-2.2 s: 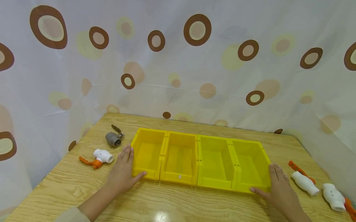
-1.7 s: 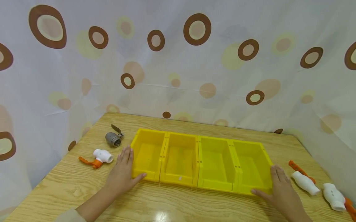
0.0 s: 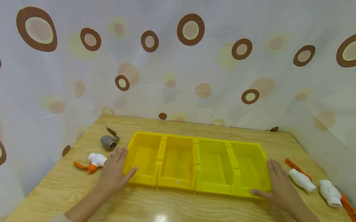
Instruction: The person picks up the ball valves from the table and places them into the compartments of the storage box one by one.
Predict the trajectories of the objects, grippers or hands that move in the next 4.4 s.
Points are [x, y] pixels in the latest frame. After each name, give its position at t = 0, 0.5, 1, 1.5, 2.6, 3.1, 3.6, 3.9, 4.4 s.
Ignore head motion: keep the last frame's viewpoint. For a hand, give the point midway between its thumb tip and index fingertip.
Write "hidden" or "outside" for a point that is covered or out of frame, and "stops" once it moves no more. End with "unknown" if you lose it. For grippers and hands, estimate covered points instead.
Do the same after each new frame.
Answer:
left hand: [139, 156] [123, 151] [109, 152] [105, 152] [107, 152] [105, 154] [107, 156] stops

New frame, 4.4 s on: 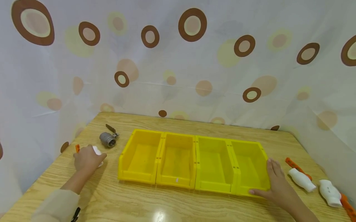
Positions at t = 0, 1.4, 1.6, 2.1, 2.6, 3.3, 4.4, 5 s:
white ball valve with orange handle: [94, 155] [111, 144] [114, 144] [123, 142] [134, 142] [143, 146] [147, 156] [147, 158]
left hand: [107, 153] [122, 144] [125, 142] [133, 137] [145, 136] [153, 143] [157, 153] [157, 155]

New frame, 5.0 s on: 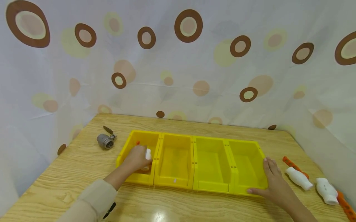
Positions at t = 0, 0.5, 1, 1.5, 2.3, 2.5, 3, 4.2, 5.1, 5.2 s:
left hand: [155, 156] [155, 155] [155, 154] [155, 147] [144, 134] [136, 132] [123, 134] [119, 140] stops

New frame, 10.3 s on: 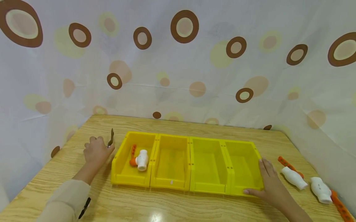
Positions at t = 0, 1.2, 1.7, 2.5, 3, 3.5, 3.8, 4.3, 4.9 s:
gray metal ball valve: [102, 146] [112, 137] [123, 139] [138, 145] [147, 148] [157, 149] [163, 150] [168, 153] [170, 157]
left hand: [114, 145] [127, 134] [137, 135] [153, 141] [161, 143] [171, 146] [177, 146] [182, 148] [184, 153]

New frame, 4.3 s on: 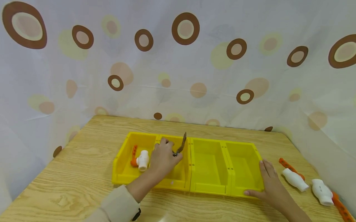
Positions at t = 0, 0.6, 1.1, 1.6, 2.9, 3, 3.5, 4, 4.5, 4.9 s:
gray metal ball valve: [169, 153] [171, 158] [172, 161] [173, 164] [173, 167] [173, 167] [172, 168] stops
left hand: [182, 149] [185, 153] [184, 160] [184, 163] [184, 168] [184, 168] [184, 167] [181, 150] [166, 147] [154, 144]

